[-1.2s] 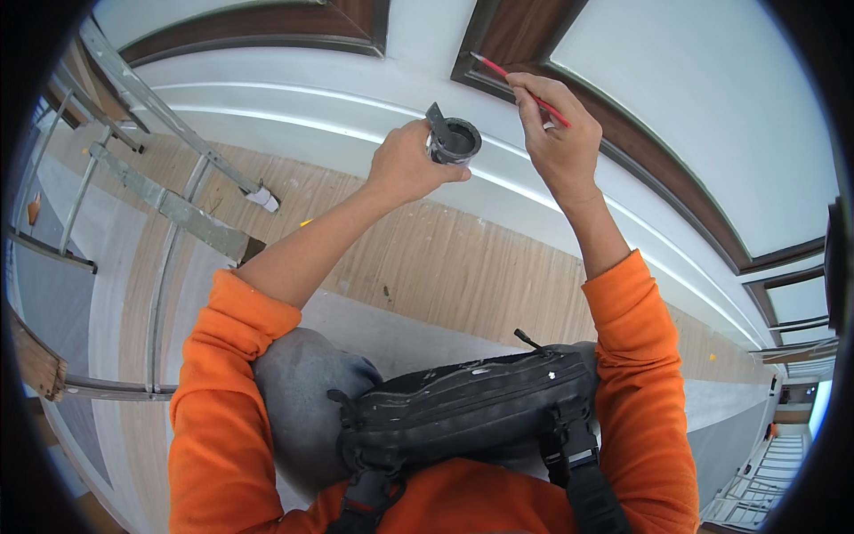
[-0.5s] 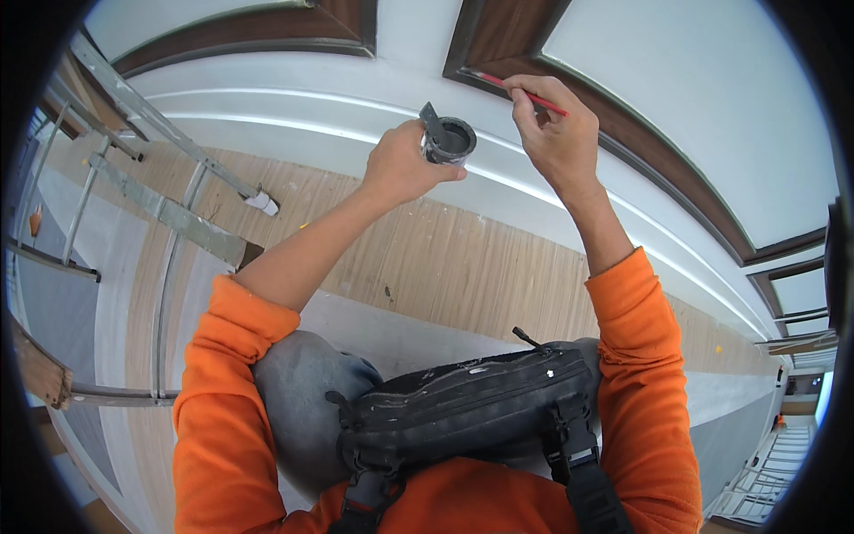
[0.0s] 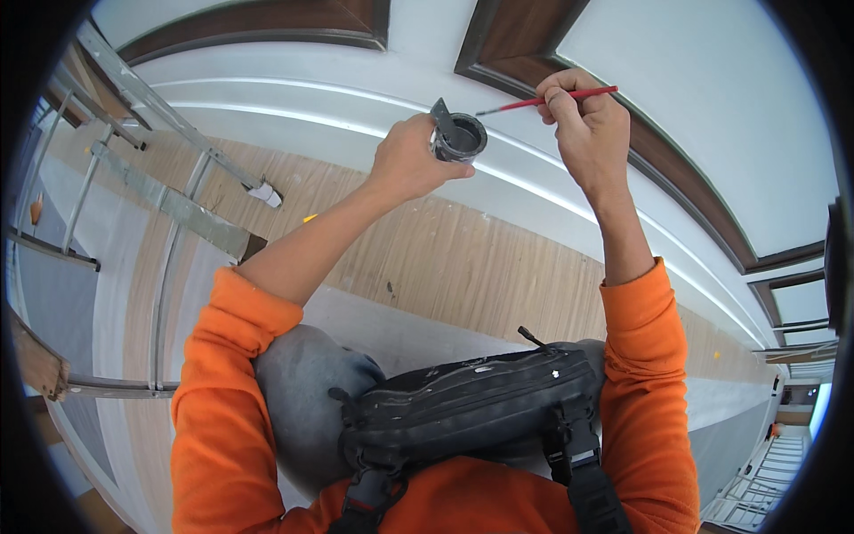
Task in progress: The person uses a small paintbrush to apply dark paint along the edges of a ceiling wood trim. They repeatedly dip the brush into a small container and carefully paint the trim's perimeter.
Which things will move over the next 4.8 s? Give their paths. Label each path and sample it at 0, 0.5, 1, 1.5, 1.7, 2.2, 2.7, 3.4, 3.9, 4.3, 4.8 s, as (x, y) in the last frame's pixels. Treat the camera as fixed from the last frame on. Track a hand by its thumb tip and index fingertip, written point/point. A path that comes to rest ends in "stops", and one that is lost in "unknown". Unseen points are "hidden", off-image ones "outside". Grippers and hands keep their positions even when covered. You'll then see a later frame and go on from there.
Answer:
small red-handled paintbrush: (547, 100) (529, 114) (557, 85) (550, 86) (541, 86) (525, 118) (542, 106) (548, 87) (556, 90) (534, 85) (539, 84)
right hand: (548, 91)/(539, 91) (520, 106)/(516, 110) (568, 81)/(555, 75) (551, 82)/(542, 76) (542, 82)/(534, 77) (520, 112)/(514, 116) (564, 96)/(548, 95) (559, 84)/(548, 77) (550, 84)/(544, 80) (536, 89)/(529, 80) (539, 84)/(535, 75)

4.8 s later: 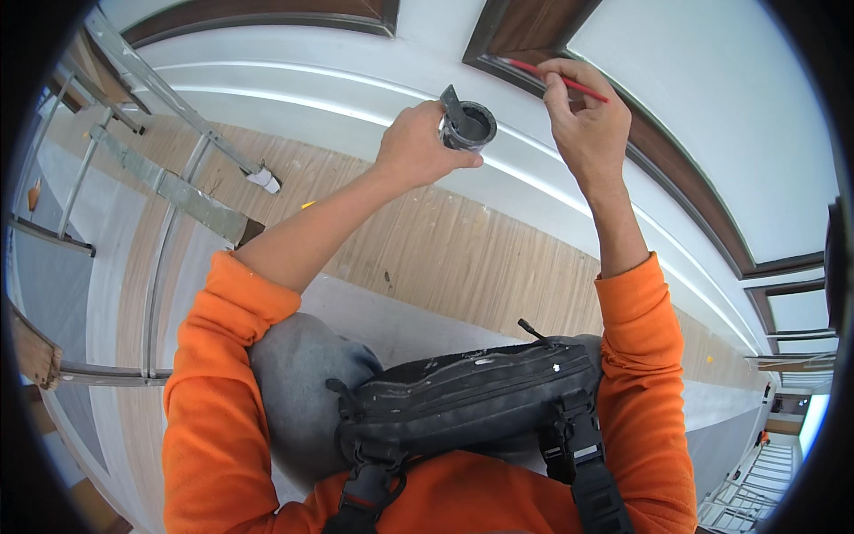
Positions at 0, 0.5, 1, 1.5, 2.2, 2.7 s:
small red-handled paintbrush: (548, 77) (548, 79) (527, 76) (511, 96) (517, 95) (595, 323)
small container of dark paint with scraper: (468, 127) (469, 128) (468, 130) (469, 129) (445, 126) (432, 165)
left hand: (477, 163)/(456, 127) (476, 164)/(455, 129) (476, 165)/(455, 130) (477, 166)/(455, 131) (457, 160)/(436, 120) (434, 193)/(436, 149)
right hand: (549, 77)/(545, 68) (543, 77)/(538, 68) (520, 78)/(517, 65) (511, 101)/(504, 90) (515, 96)/(518, 89) (584, 339)/(591, 323)

